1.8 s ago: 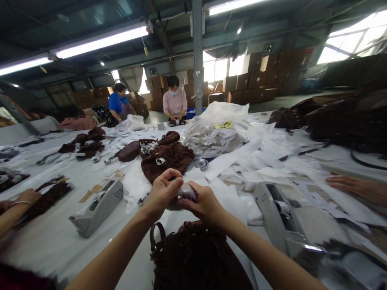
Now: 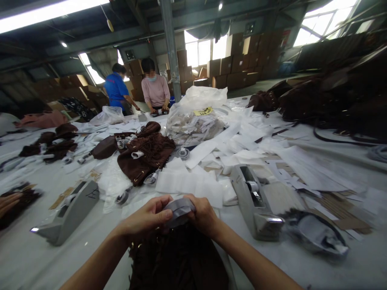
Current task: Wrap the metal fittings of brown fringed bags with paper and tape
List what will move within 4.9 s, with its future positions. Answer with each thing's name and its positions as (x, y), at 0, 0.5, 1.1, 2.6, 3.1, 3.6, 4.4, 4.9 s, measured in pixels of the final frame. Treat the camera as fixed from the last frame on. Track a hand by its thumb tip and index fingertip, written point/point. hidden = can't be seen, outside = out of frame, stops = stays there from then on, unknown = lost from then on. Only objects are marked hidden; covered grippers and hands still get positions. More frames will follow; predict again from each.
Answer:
brown fringed bag with straps: (178, 258) (178, 256) (161, 267) hidden hidden (176, 276) outside outside
small brown cardboard strip: hidden hidden hidden hidden (343, 218) (368, 224) (175, 225) (162, 216)
left hand: (173, 211)/(177, 212) (172, 202)/(170, 205) (180, 223)/(176, 221) unknown
right hand: (182, 207)/(181, 201) (189, 201)/(198, 197) (182, 204)/(180, 216) (355, 224)/(347, 224) (358, 236)/(365, 232) (374, 233)/(367, 230) (175, 227)/(175, 229) (171, 234)/(176, 225)

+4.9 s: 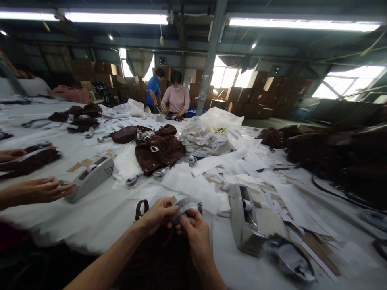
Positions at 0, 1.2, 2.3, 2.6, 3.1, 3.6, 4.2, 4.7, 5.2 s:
brown fringed bag with straps: (166, 259) (157, 260) (156, 261) (155, 265) (156, 264) (156, 263) (161, 265) stops
piece of clear tape: hidden hidden hidden hidden hidden hidden hidden (249, 226) (253, 255)
left hand: (181, 208)/(180, 210) (176, 209)/(177, 211) (175, 217)/(175, 219) (175, 220)/(174, 222) (172, 223)/(175, 221) (171, 217)/(173, 216) (174, 216)/(173, 217) (172, 222)/(173, 223) (173, 224)/(174, 224)
right hand: (180, 215)/(182, 212) (181, 213)/(179, 211) (176, 217)/(172, 208) (177, 218)/(172, 216) (176, 217)/(171, 216) (176, 221)/(166, 213) (205, 218)/(201, 207) (253, 225)/(250, 231) (256, 249)/(253, 257)

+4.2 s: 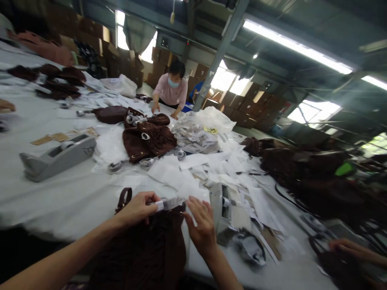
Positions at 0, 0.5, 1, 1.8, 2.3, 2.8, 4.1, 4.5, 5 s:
brown fringed bag with straps: (145, 251) (148, 250) (147, 251) (141, 263) (137, 263) (142, 262) (142, 258) (144, 254) (141, 249)
piece of clear tape: hidden (228, 220) (227, 245) (163, 227) (162, 221) (164, 216) hidden hidden hidden
left hand: (163, 207)/(161, 207) (160, 211)/(160, 213) (161, 214)/(161, 214) (160, 226)/(161, 214) (158, 229)/(164, 219) (161, 219)/(165, 212) (174, 198)/(171, 204) (146, 177)/(145, 177) (140, 164)/(141, 164)
right hand: (193, 211)/(191, 201) (232, 220)/(228, 225) (231, 240)/(226, 246) (166, 227)/(163, 232) (163, 217)/(164, 236) (168, 217)/(172, 215) (177, 211)/(175, 197) (189, 197)/(186, 187) (167, 222)/(162, 209)

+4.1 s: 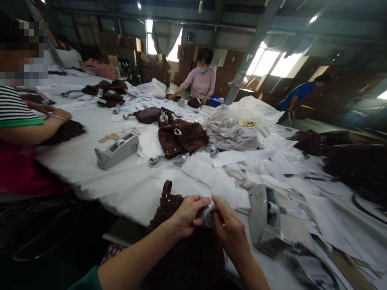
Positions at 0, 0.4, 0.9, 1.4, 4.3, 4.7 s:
brown fringed bag with straps: (184, 250) (184, 246) (181, 241) (189, 239) (192, 213) (190, 215)
left hand: (213, 197)/(209, 203) (183, 174)/(181, 174) (177, 161)/(177, 161) (199, 188)/(198, 189) (195, 210)/(198, 212) (194, 213)/(195, 206)
right hand: (216, 211)/(213, 196) (227, 198)/(223, 188) (204, 220)/(198, 206) (217, 212)/(211, 203) (241, 169)/(243, 169) (245, 169)/(247, 176)

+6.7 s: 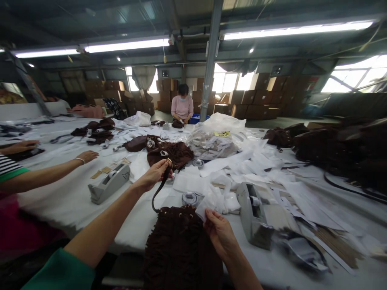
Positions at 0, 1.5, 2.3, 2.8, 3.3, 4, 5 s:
brown fringed bag with straps: (181, 251) (185, 242) (187, 246) (186, 246) (184, 245) (186, 246) (183, 243)
white wrapping paper piece: (209, 206) (214, 194) (211, 195) (210, 194) (206, 196) (200, 200) (199, 198)
left hand: (170, 161)/(170, 167) (186, 188)/(189, 183) (204, 196)/(200, 200) (203, 201)/(197, 211) (194, 206)/(196, 208) (195, 208)/(197, 192) (190, 203)/(190, 190)
right hand: (206, 210)/(205, 211) (214, 194)/(214, 200) (215, 195)/(213, 200) (215, 197)/(213, 202) (209, 200)/(204, 204) (207, 203)/(203, 209) (201, 202)/(196, 213)

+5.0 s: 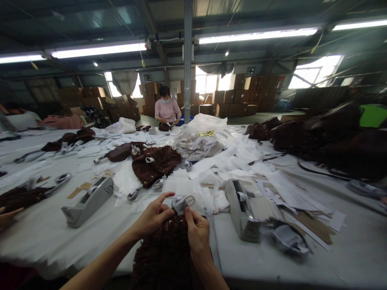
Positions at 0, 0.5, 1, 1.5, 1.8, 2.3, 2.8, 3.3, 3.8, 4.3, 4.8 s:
brown fringed bag with straps: (169, 256) (169, 254) (173, 244) (173, 262) (170, 261) (167, 260) (168, 259) (166, 257) (166, 252) (170, 249) (171, 251)
white wrapping paper piece: (184, 203) (182, 199) (181, 202) (180, 202) (177, 201) (175, 203) (170, 200) (163, 193) (162, 188) (160, 196) (159, 198)
left hand: (175, 210)/(175, 195) (176, 206)/(176, 204) (177, 210)/(173, 207) (176, 210)/(174, 208) (173, 208)/(171, 206) (170, 206)/(167, 209) (163, 208)/(161, 216) (154, 208)/(154, 218) (157, 214)/(159, 209) (155, 211)/(157, 211) (155, 213)/(157, 212)
right hand: (186, 207)/(182, 219) (185, 203)/(180, 212) (180, 211)/(187, 203) (183, 209)/(179, 211) (177, 211)/(175, 218) (174, 205)/(169, 212) (160, 209)/(163, 211) (153, 203)/(157, 207) (158, 190)/(162, 198) (157, 207)/(161, 212) (161, 207)/(159, 211)

